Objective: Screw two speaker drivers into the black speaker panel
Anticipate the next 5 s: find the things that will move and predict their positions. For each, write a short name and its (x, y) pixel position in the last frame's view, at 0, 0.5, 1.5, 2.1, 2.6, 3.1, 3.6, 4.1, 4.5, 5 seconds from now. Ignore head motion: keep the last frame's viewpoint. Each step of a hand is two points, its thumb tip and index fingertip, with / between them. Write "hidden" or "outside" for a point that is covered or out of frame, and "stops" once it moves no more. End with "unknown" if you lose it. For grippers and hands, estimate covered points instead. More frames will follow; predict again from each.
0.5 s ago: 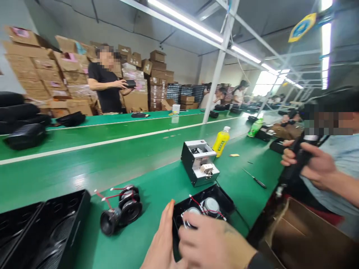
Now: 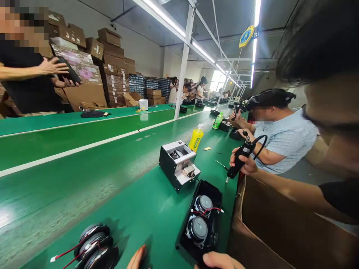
black electric screwdriver: hidden (236, 164) (258, 161) (242, 181) (242, 187) (239, 190) (232, 186) (226, 189) (222, 195) hidden
black speaker panel with two drivers: (199, 223) (203, 224) (210, 215) stops

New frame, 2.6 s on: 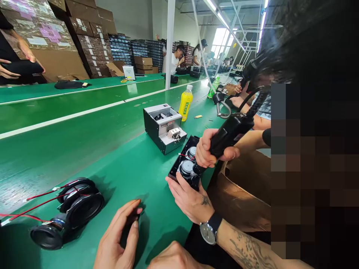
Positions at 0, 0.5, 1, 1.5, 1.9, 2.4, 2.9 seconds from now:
black electric screwdriver: (222, 140) (219, 145) (213, 142) (207, 145) (202, 150) hidden hidden
right hand: (198, 177)/(176, 174) (196, 180)/(175, 175) (178, 184)/(166, 184) (174, 189)/(163, 181) (175, 190)/(167, 181) (179, 184)/(169, 179) (194, 177)/(171, 173)

